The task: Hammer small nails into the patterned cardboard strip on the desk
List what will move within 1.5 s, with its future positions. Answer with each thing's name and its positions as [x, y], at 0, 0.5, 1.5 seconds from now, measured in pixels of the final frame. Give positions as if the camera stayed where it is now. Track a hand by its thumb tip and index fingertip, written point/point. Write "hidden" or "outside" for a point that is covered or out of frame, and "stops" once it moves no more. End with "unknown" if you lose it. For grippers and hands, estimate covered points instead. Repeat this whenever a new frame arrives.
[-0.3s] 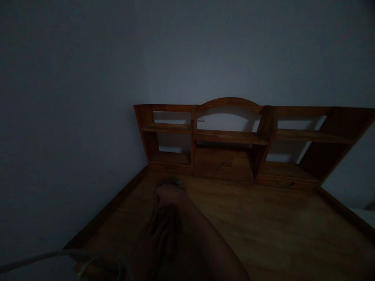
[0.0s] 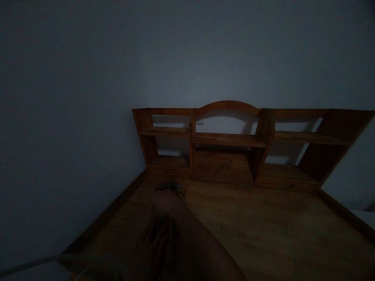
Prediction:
left hand: [160, 238]/[165, 222] [160, 239]/[166, 223] [156, 245]/[169, 230]
right hand: [155, 210]/[155, 208] [183, 171]/[183, 172] [182, 199]/[180, 197]

